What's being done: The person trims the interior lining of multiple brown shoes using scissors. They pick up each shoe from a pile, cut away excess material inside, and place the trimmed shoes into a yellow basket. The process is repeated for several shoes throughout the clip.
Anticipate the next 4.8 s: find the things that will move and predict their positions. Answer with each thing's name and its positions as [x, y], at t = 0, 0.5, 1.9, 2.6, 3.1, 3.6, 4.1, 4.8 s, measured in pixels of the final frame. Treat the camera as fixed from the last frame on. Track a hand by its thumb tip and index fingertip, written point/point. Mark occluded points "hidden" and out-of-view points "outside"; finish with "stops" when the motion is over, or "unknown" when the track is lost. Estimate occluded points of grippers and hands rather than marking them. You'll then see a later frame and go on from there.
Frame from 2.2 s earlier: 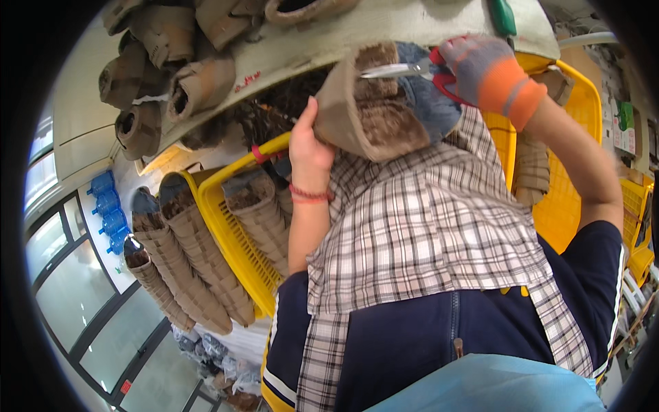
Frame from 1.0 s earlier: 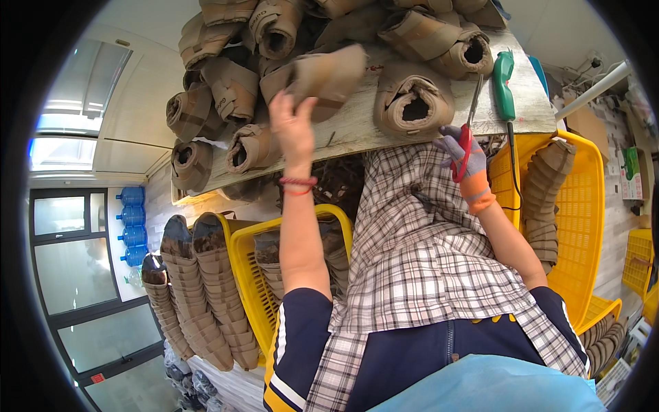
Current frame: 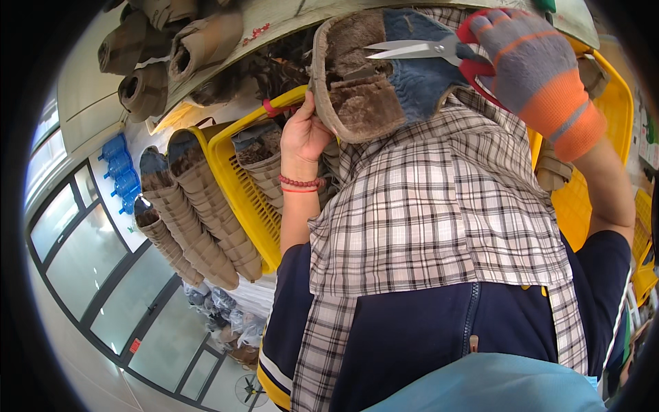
red-handled scissors: [441, 48] [409, 54] [476, 46] [521, 64] [527, 73] [530, 69] [513, 66] [506, 109]
brown fur-lined shoe upper: [383, 74] [382, 78] [385, 84] [465, 96] [486, 101] [467, 97] [439, 97] [418, 77]
left hand: [302, 97]/[317, 85] [307, 94]/[323, 83] [294, 96]/[310, 88] [455, 154]/[445, 130] [459, 82]/[459, 66] [449, 113]/[437, 46] [393, 95]/[405, 56] [362, 69]/[362, 52]
right hand: [482, 55]/[478, 28] [448, 55]/[452, 47] [494, 66]/[500, 40] [520, 84]/[500, 73] [521, 89]/[503, 72] [521, 87]/[501, 77] [500, 89]/[483, 78] [493, 103]/[508, 91]

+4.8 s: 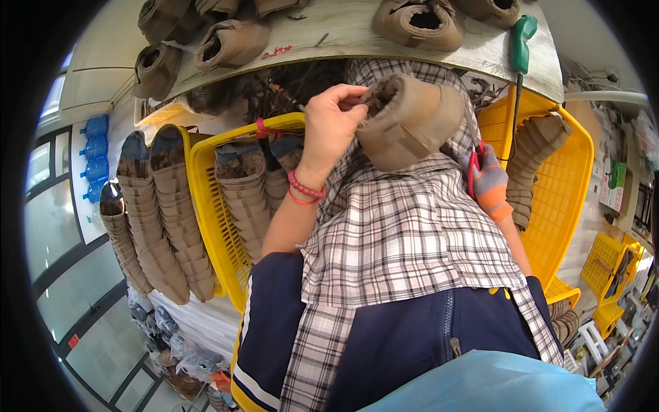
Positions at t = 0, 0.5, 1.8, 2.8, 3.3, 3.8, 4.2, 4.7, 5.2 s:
red-handled scissors: [475, 160] [407, 125] [390, 117] [454, 130] [452, 130] [460, 139] [463, 139] [455, 138] [429, 113]
brown fur-lined shoe upper: [408, 122] [358, 111] [351, 115] [436, 11] [410, 14] [401, 17] [395, 9] stops
brown fur-lined shoe upper: [231, 45] [231, 45] [231, 45] [231, 45] [231, 45] [231, 45] [231, 45] [225, 50] [259, 89]
left hand: [365, 106]/[368, 92] [311, 114]/[316, 108] [309, 121]/[314, 115] [407, 1]/outside outside/[434, 0] [404, 3]/[422, 1] outside [190, 61]/[190, 57] [204, 111]/[204, 98]
right hand: [464, 154]/[478, 144] [422, 136]/[429, 121] [412, 126]/[415, 117] [443, 138]/[459, 134] [439, 141]/[458, 136] [447, 136]/[465, 131] [452, 135]/[470, 131] [445, 138]/[461, 127] [427, 126]/[438, 110]

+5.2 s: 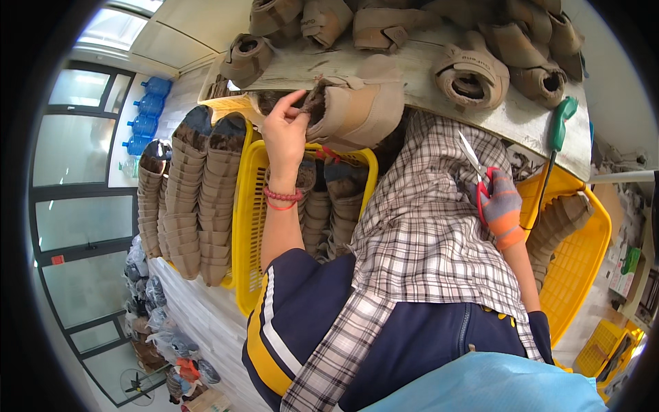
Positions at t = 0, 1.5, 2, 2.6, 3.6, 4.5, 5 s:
red-handled scissors: [481, 174] [416, 163] [443, 153] [458, 175] [483, 195] stops
brown fur-lined shoe upper: [353, 111] [390, 154] [392, 157] [401, 167] [471, 73] stops
left hand: [299, 111]/[302, 100] [349, 156]/[359, 154] [357, 164]/[368, 164] [359, 149]/[365, 142] [467, 62]/[489, 66] outside outside
right hand: [477, 184]/[489, 173] [445, 174]/[446, 161] [461, 166]/[470, 158] [468, 189]/[476, 178] [483, 207]/[493, 204] stops

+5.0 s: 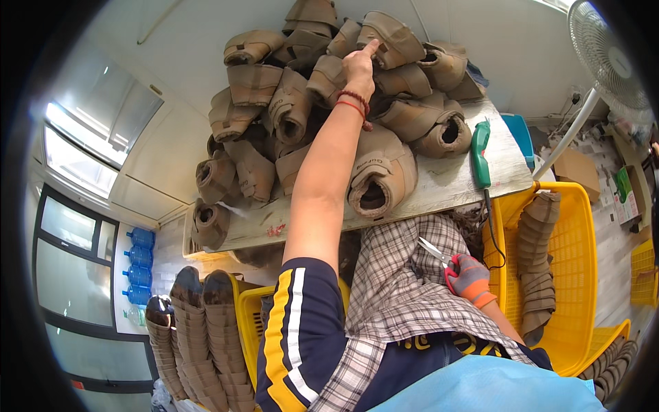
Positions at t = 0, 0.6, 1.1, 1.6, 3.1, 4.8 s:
red-handled scissors: [446, 261] [481, 247] [386, 235] [366, 248] [365, 269] [470, 239]
brown fur-lined shoe upper: [391, 39] [314, 127] [349, 259] [359, 269] [352, 271] [374, 169]
left hand: [377, 43]/[373, 52] [250, 169]/[263, 149] [288, 285]/[301, 268] [302, 293]/[317, 273] [299, 291]/[314, 274] [398, 209]/[390, 188]
right hand: [449, 271]/[457, 264] [479, 260]/[487, 247] [419, 235]/[408, 214] [388, 237]/[387, 230] [390, 260]/[392, 254] [458, 254]/[475, 239]

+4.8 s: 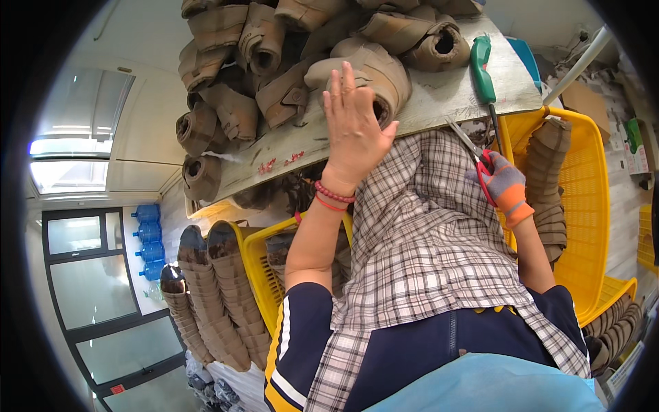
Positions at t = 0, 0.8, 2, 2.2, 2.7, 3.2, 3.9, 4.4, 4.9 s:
red-handled scissors: [480, 157] [476, 163] [438, 130] [455, 174] [493, 182] [513, 184] [497, 123] [380, 139] [375, 157]
brown fur-lined shoe upper: hidden hidden [446, 137] [460, 170] [463, 168] [463, 168] [463, 168] hidden hidden
brown fur-lined shoe upper: hidden hidden [419, 159] [435, 182] [437, 179] [437, 179] [437, 179] hidden hidden
brown fur-lined shoe upper: hidden hidden [391, 174] [416, 193] [414, 190] [414, 190] [414, 190] hidden hidden
brown fur-lined shoe upper: [360, 82] [357, 111] [343, 200] [380, 211] [370, 207] stops
brown fur-lined shoe upper: hidden hidden hidden hidden outside outside [349, 129] [362, 160] [363, 162]
left hand: [393, 121]/[380, 97] [300, 132]/[300, 127] [335, 191]/[345, 164] [384, 203]/[389, 191] [229, 114]/[235, 114] outside/[201, 2] [278, 164]/[289, 146] [306, 182]/[317, 166] [309, 184]/[320, 170]
right hand: [467, 172]/[484, 157] [465, 174]/[477, 159] [420, 172]/[408, 145] [439, 202]/[434, 184] [478, 186]/[484, 179] [503, 181]/[508, 173] [488, 147]/[493, 116] [409, 143]/[414, 127] [408, 143]/[409, 135]

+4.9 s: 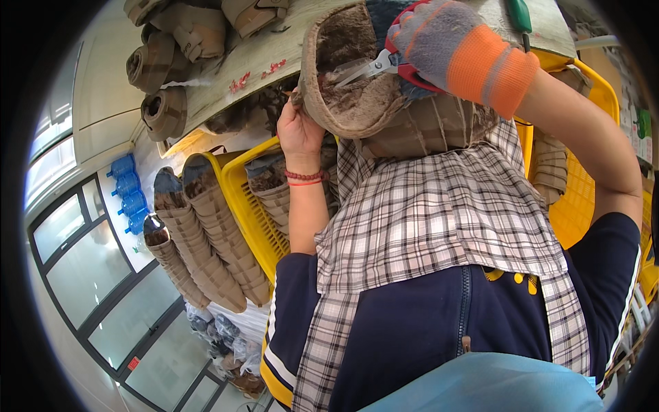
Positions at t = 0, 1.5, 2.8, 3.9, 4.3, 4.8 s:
red-handled scissors: [381, 64] [531, 101] [507, 117] [541, 138] [541, 55] [371, 33]
brown fur-lined shoe upper: [393, 136] [392, 133] [348, 150] stops
brown fur-lined shoe upper: [360, 70] [504, 110] [491, 105] [501, 117] stops
brown fur-lined shoe upper: hidden hidden hidden hidden [312, 39] [360, 70]
left hand: [290, 98]/[303, 80] [443, 87]/[443, 56] [226, 13]/[227, 12] unknown
right hand: [426, 52]/[428, 43] [500, 124]/[501, 93] [506, 124]/[489, 107] [529, 131]/[531, 116] [534, 74]/[547, 46] [414, 21]/[420, 5]

